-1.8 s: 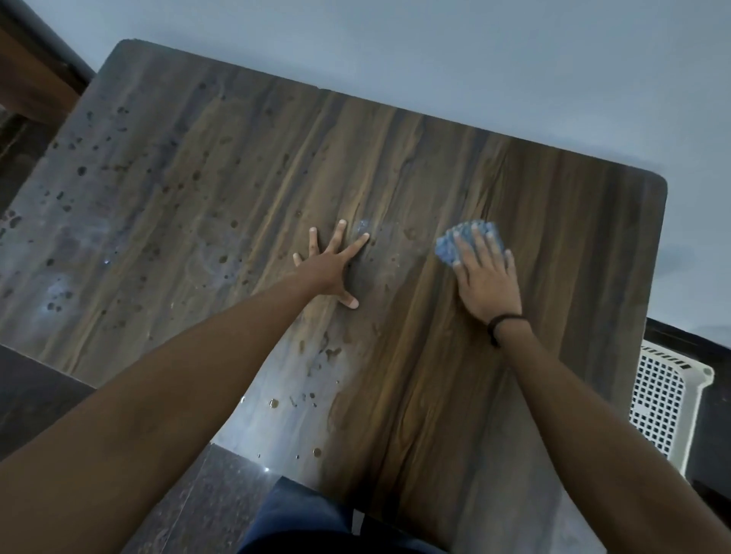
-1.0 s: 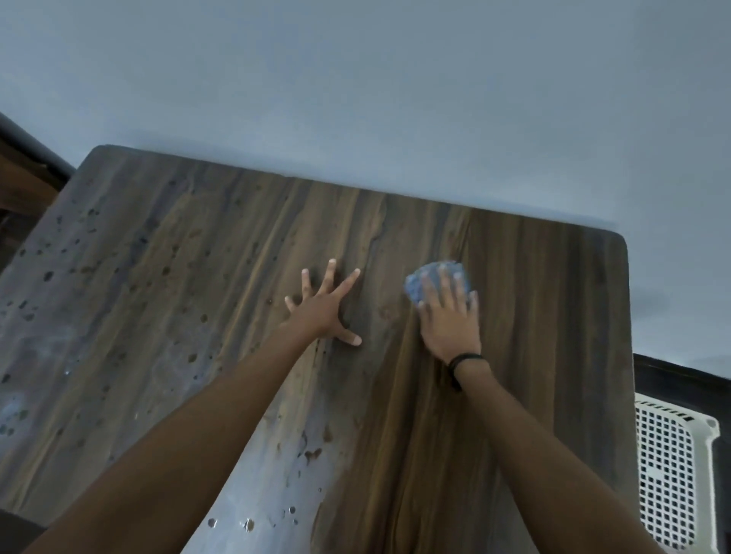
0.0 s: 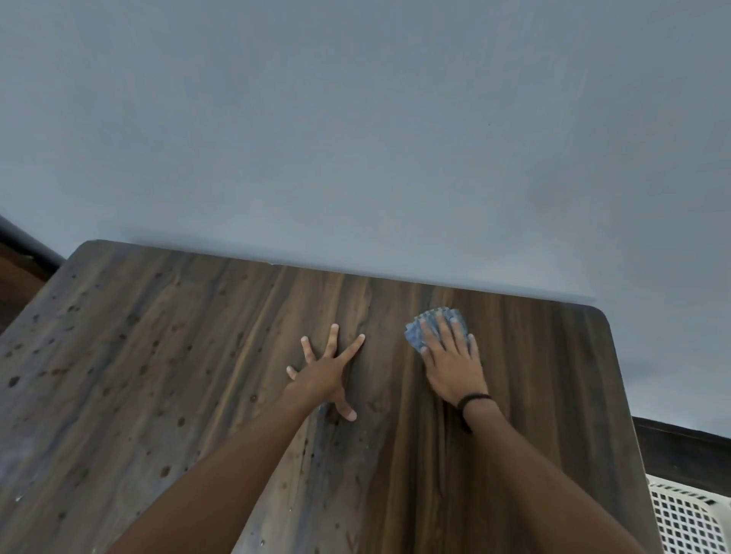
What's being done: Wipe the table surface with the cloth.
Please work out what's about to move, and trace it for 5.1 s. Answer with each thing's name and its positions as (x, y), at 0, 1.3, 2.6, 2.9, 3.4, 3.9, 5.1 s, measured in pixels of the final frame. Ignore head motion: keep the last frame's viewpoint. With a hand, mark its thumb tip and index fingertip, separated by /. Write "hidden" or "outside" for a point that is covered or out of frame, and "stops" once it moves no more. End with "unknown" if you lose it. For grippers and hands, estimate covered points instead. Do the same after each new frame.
blue patterned cloth: (436, 330) (435, 300) (388, 295) (379, 285) (404, 317) (390, 323) (411, 370)
left hand: (350, 424)/(362, 338) (360, 382)/(370, 314) (338, 390)/(328, 315) (338, 389)/(329, 315) (328, 397)/(321, 322) (295, 429)/(294, 343) (306, 481)/(298, 386)
right hand: (428, 348)/(423, 320) (431, 312)/(429, 288) (379, 310)/(379, 285) (369, 298)/(369, 275) (398, 333)/(397, 308) (388, 342)/(382, 316) (399, 390)/(403, 358)

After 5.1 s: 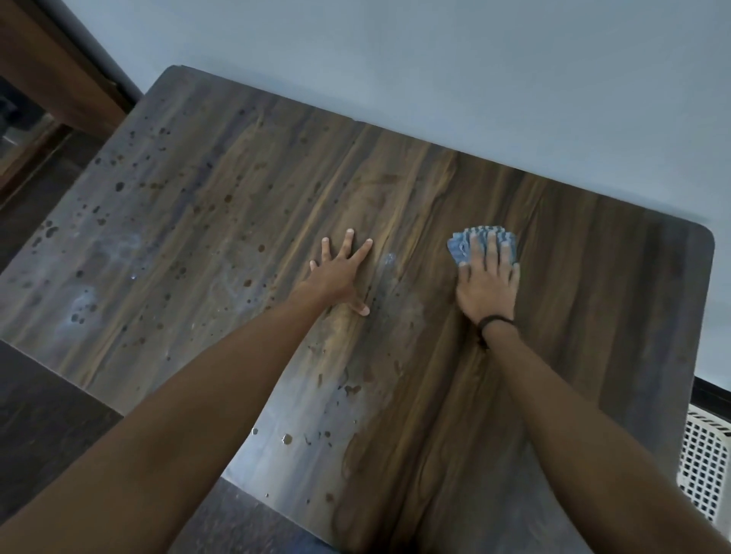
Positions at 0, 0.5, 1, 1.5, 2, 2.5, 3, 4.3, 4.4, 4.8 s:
blue patterned cloth: (482, 248) (426, 331) (397, 352) (443, 342) (377, 397) (329, 474) (385, 441) (351, 398) (319, 431) (329, 403)
left hand: (365, 318)/(369, 241) (352, 334)/(358, 254) (353, 334)/(358, 252) (336, 357)/(347, 276) (305, 378)/(334, 298) (299, 394)/(329, 311) (299, 395)/(328, 314) (276, 389)/(296, 305) stops
right hand: (465, 264)/(476, 237) (415, 357)/(419, 323) (394, 376)/(392, 341) (424, 360)/(440, 330) (363, 421)/(377, 385) (323, 506)/(321, 464) (367, 462)/(383, 427) (335, 421)/(345, 386) (311, 459)/(312, 420) (323, 428)/(323, 390)

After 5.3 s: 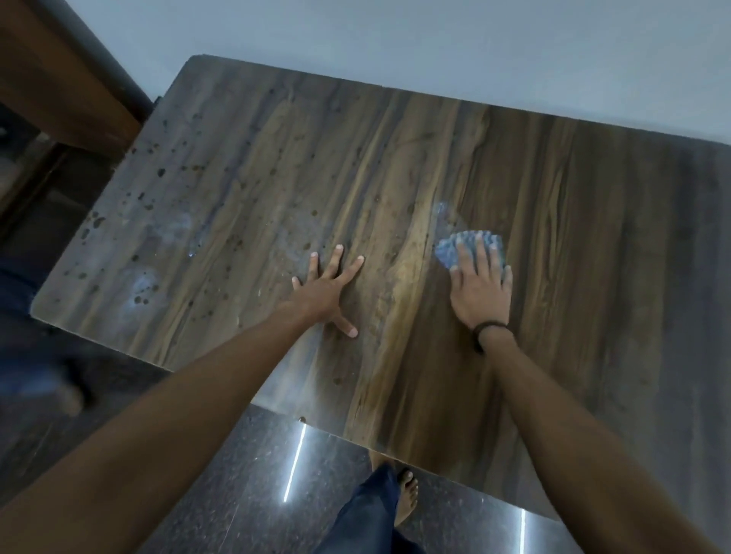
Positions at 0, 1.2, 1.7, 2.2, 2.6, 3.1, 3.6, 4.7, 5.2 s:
blue patterned cloth: (469, 252) (475, 197) (459, 198) (475, 167) (452, 170) (480, 136) (469, 114) (453, 156) (475, 151)
left hand: (353, 339)/(359, 260) (366, 282)/(364, 212) (374, 273)/(366, 208) (385, 203)/(373, 138) (385, 192)/(376, 132) (382, 195)/(377, 129) (383, 194)/(378, 127) (384, 193)/(377, 129) (346, 203)/(351, 137)
right hand: (457, 270)/(462, 243) (460, 213)/(466, 190) (457, 217)/(453, 194) (460, 183)/(466, 160) (444, 187)/(445, 163) (472, 150)/(476, 128) (456, 127)/(462, 105) (450, 171)/(450, 149) (460, 166)/(469, 145)

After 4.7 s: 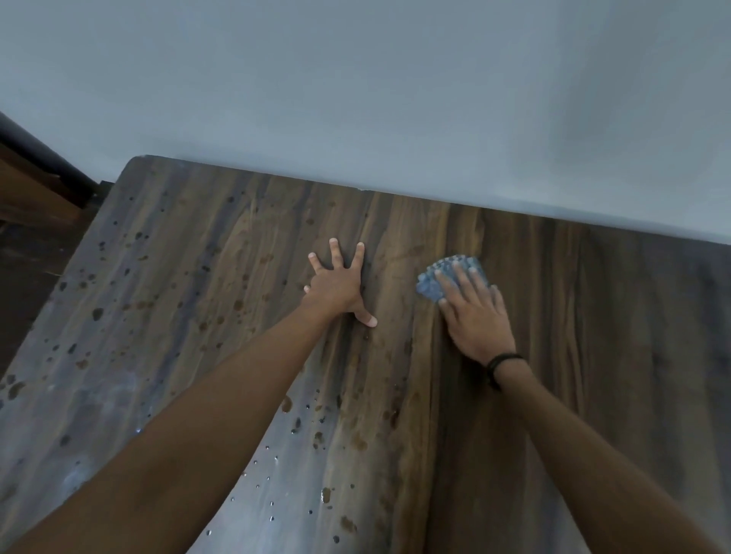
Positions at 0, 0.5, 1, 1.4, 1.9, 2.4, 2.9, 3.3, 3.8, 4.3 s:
blue patterned cloth: (450, 280) (474, 271) (419, 343) (442, 396) (406, 479) (443, 485) (401, 531) outside (425, 542) outside
left hand: (374, 329)/(358, 245) (329, 343)/(328, 258) (338, 389)/(329, 301) (331, 426)/(320, 332) (316, 468)/(299, 370) (309, 489)/(293, 383) (308, 490)/(293, 383) (308, 489)/(293, 382) (310, 488)/(293, 385) (295, 550)/(291, 434)
right hand: (449, 298)/(446, 269) (459, 290)/(466, 261) (417, 369)/(415, 334) (433, 420)/(436, 382) (394, 507)/(395, 464) (434, 515)/(438, 470) outside/(391, 518) outside/(382, 548) outside/(417, 527) outside

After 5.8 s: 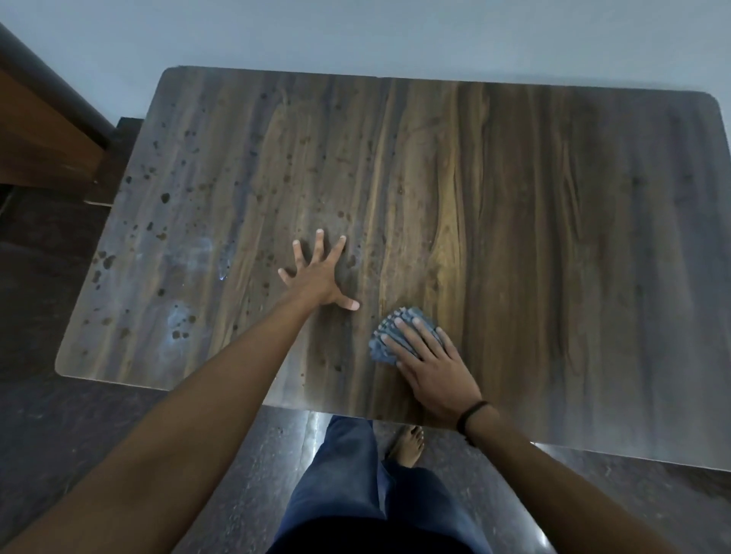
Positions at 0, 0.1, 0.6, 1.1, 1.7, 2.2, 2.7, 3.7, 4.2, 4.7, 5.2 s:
blue patterned cloth: (403, 336) (416, 309) (428, 262) (399, 287) (443, 211) (417, 215) (425, 187) (419, 171) (442, 115) (444, 91) (415, 96)
left hand: (357, 311)/(342, 239) (354, 309)/(343, 238) (352, 309)/(341, 238) (346, 283)/(332, 216) (347, 284)/(332, 215) (346, 283)/(332, 213) (362, 234)/(351, 167) (367, 208)/(353, 142) (369, 183)/(362, 122) stops
right hand: (404, 363)/(391, 333) (419, 330)/(408, 301) (415, 283)/(415, 255) (404, 307)/(391, 281) (432, 228)/(435, 204) (407, 233)/(407, 209) (422, 200)/(419, 178) (418, 189)/(415, 164) (434, 127)/(435, 106) (430, 105)/(435, 83) (414, 108)/(412, 88)

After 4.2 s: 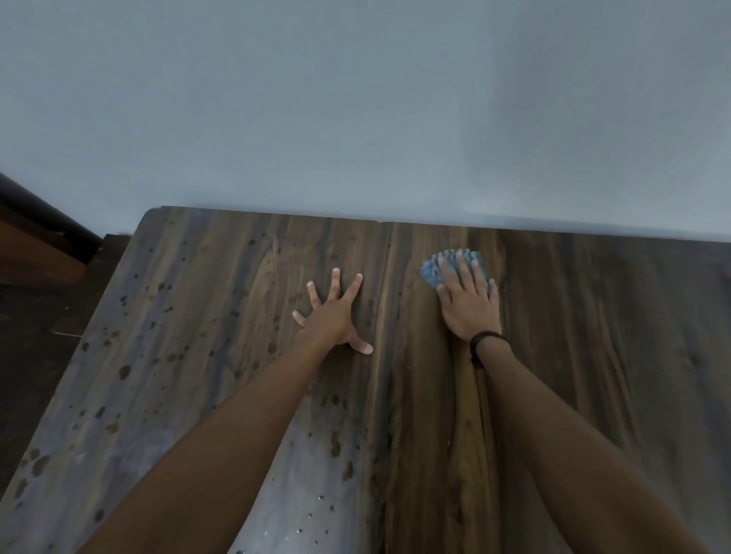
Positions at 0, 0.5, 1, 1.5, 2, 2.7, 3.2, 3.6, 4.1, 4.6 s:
blue patterned cloth: (452, 271) (453, 242) (421, 246) (515, 230) (423, 241) (420, 231) (415, 344) (401, 354) (385, 433) (387, 528)
left hand: (369, 356)/(360, 277) (367, 355)/(359, 275) (367, 355)/(360, 274) (368, 356)/(358, 275) (367, 356)/(359, 273) (368, 355)/(359, 274) (350, 374)/(345, 291) (342, 385)/(343, 299) (328, 417)/(329, 329) (323, 500)/(319, 395)
right hand: (444, 285)/(443, 259) (438, 257)/(442, 231) (420, 261)/(416, 236) (501, 246)/(510, 223) (411, 257)/(414, 231) (413, 245)/(413, 221) (408, 367)/(408, 335) (396, 380)/(392, 345) (382, 470)/(372, 429) outside/(371, 524)

